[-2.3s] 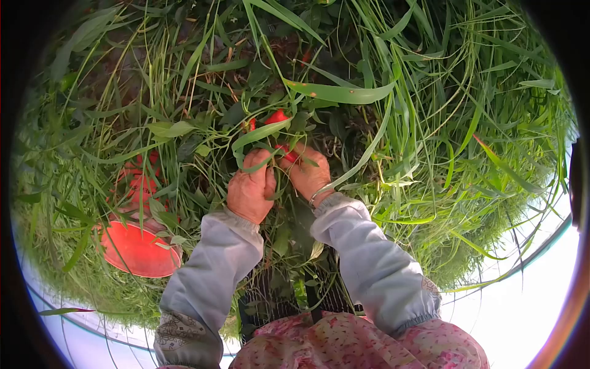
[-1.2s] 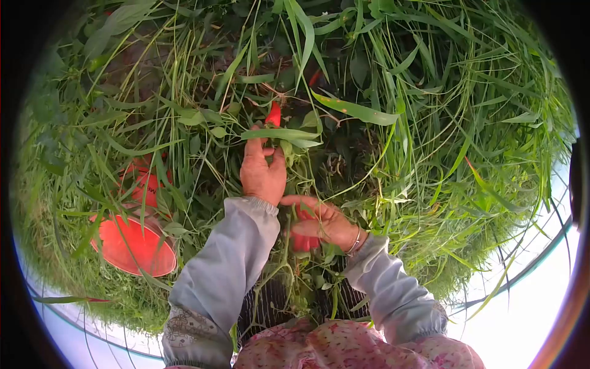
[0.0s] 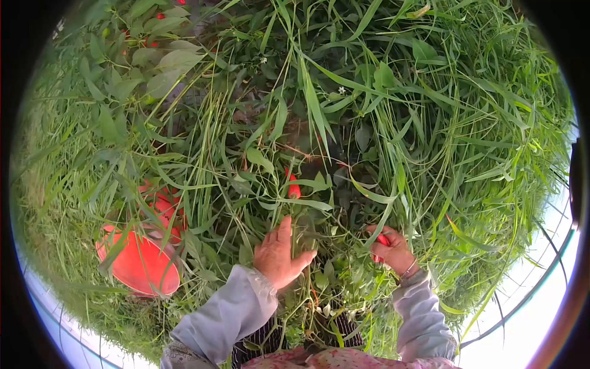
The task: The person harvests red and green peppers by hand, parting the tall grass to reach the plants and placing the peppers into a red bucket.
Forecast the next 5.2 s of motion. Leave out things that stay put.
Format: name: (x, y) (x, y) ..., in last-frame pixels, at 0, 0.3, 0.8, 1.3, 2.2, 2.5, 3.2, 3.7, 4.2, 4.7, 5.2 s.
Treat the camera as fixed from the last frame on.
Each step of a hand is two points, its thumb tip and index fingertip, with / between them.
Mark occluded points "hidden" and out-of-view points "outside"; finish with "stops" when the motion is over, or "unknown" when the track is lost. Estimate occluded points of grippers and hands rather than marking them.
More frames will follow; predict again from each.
bunch of red peppers: (381, 245) (424, 240) (389, 227) (351, 236) (204, 245) (210, 239) hidden hidden hidden hidden hidden
left hand: (311, 256)/(286, 217) (374, 225)/(349, 201) (362, 213)/(366, 201) (282, 221)/(286, 210) (192, 253)/(195, 243) (185, 287)/(184, 280) (221, 280)/(217, 268) (264, 209)/(261, 193) (254, 47)/(258, 19) (276, 105)/(278, 101) (282, 90)/(280, 87)
right hand: (372, 245)/(370, 230) (409, 245)/(412, 223) (382, 221)/(380, 213) (361, 213)/(337, 202) (201, 245)/(192, 213) (197, 232)/(198, 208) (195, 216)/(199, 210) (379, 212)/(365, 196) (378, 211)/(372, 185) (299, 185)/(294, 164) (289, 86)/(288, 77)

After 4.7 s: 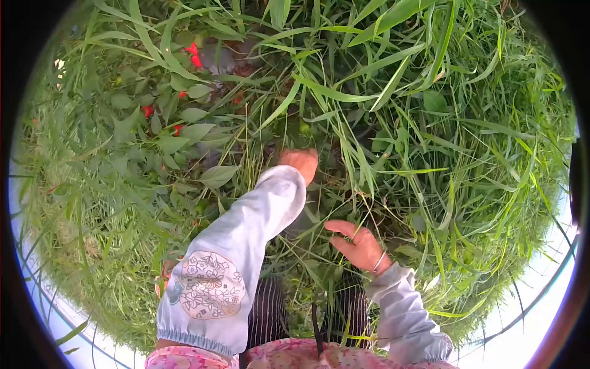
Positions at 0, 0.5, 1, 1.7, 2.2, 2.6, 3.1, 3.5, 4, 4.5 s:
handful of small green peppers: hidden hidden hidden hidden hidden (289, 146) (314, 99) hidden hidden hidden
left hand: (305, 165)/(306, 159) (310, 153)/(307, 149) (288, 108)/(287, 101) (302, 146)/(303, 132) (317, 135)/(311, 130) (301, 147)/(299, 145) (326, 103)/(325, 99) (330, 82)/(320, 80) (305, 138)/(301, 142) (266, 167)/(273, 160)
right hand: (332, 243)/(327, 225) (314, 143)/(312, 132) (325, 145)/(321, 137) (326, 142)/(320, 137) (354, 112)/(357, 94) (401, 82)/(404, 73) (421, 109)/(427, 91) (430, 120)/(435, 101) (430, 116)/(431, 99) (430, 118)/(428, 99)

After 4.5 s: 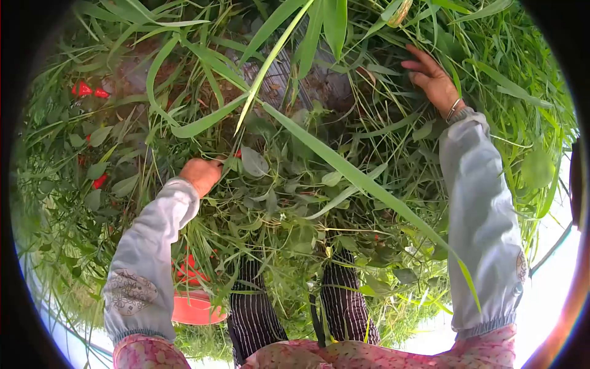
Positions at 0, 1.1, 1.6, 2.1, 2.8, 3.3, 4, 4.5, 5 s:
handful of small green peppers: hidden hidden hidden hidden hidden hidden (213, 255) (200, 254) (198, 250)
left hand: (215, 171)/(222, 159) (215, 182)/(226, 169) (219, 180)/(226, 168) (219, 182)/(232, 161) (201, 161)/(209, 130) (283, 269)/(279, 231) (116, 224)/(102, 199) (151, 236)/(144, 212) (190, 282)/(185, 261)
right hand: (413, 74)/(406, 48) (288, 261)/(276, 249) (296, 271)/(283, 259) (282, 272)/(269, 259) (268, 234)/(249, 207) (285, 225)/(233, 208) (205, 247)/(197, 240) (189, 244)/(182, 236) (199, 261)/(176, 248)

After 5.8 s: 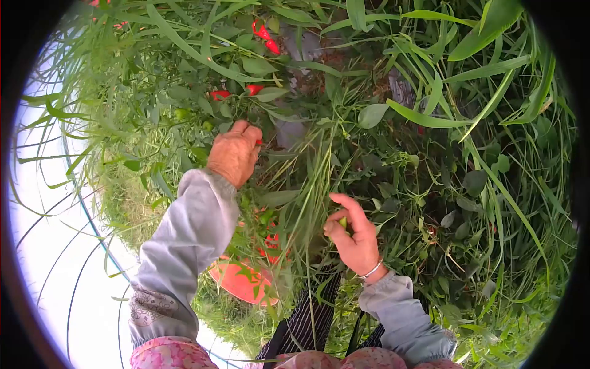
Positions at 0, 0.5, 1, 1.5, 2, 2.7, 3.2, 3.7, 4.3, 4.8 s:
handful of small green peppers: (340, 223) (314, 240) (315, 235) (313, 233) (313, 231) (312, 234) (315, 232) (313, 231) (310, 234) (313, 237)
stubby red pepper: (218, 95) (218, 95) (218, 95) (218, 95) (215, 106) (210, 120) (227, 119) (226, 119) (226, 120) hidden
left hand: (254, 148)/(257, 132) (249, 168)/(255, 159) (254, 100)/(254, 94) (257, 120)/(258, 111) (216, 105)/(218, 101) (221, 126)/(216, 126) (255, 122)/(253, 122) (258, 118)/(256, 118) (252, 118)/(252, 119) (244, 163)/(242, 146)
right hand: (332, 225)/(335, 198) (305, 238)/(298, 221) (304, 240)/(298, 225) (302, 238)/(297, 222) (304, 233)/(300, 217) (306, 231)/(300, 217) (306, 231)/(301, 217) stops

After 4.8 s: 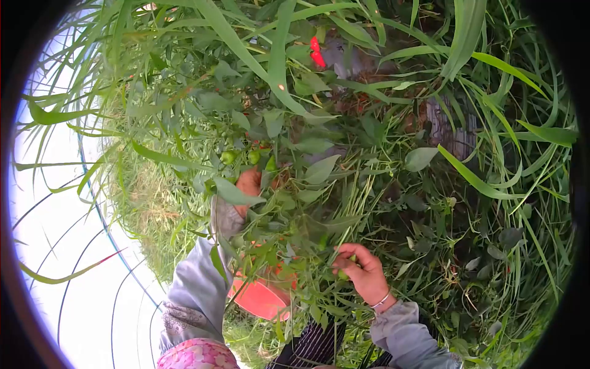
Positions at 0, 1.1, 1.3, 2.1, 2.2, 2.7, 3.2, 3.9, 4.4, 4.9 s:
handful of small green peppers: (345, 271) (381, 302) (385, 326) (225, 297) (239, 295) hidden hidden hidden hidden hidden
left hand: (275, 182)/(275, 164) (238, 196)/(243, 184) (218, 234)/(220, 222) (251, 297)/(248, 286) (257, 293)/(255, 285) (182, 271)/(191, 273) (259, 313)/(266, 303) (221, 292)/(227, 280) (176, 29)/(162, 11) (169, 138)/(159, 121)
right hand: (340, 263)/(338, 251) (380, 288)/(377, 276) (390, 311)/(385, 293) (216, 304)/(221, 289) (233, 302)/(236, 286) (166, 259)/(168, 259) (165, 176)/(157, 165) unknown

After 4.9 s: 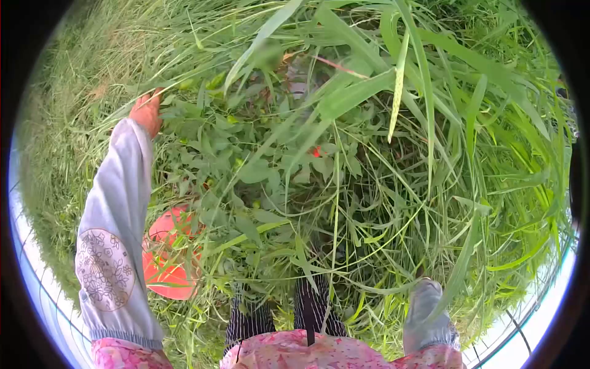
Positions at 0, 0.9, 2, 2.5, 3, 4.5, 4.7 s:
plump green pepper: hidden (199, 97) (199, 97) (199, 97) (199, 97) (237, 150) (236, 153)
left hand: (162, 116)/(160, 89) (242, 170)/(249, 130) (226, 174)/(228, 154) (211, 178)/(216, 157) (248, 203)/(249, 191) (240, 158)/(235, 154) (246, 164)/(245, 160)
right hand: (412, 276)/(421, 263) (313, 189)/(307, 157) (249, 191)/(236, 179) (232, 172)/(227, 160) (235, 167)/(227, 178) (238, 185)/(238, 184) (240, 185)/(238, 182)

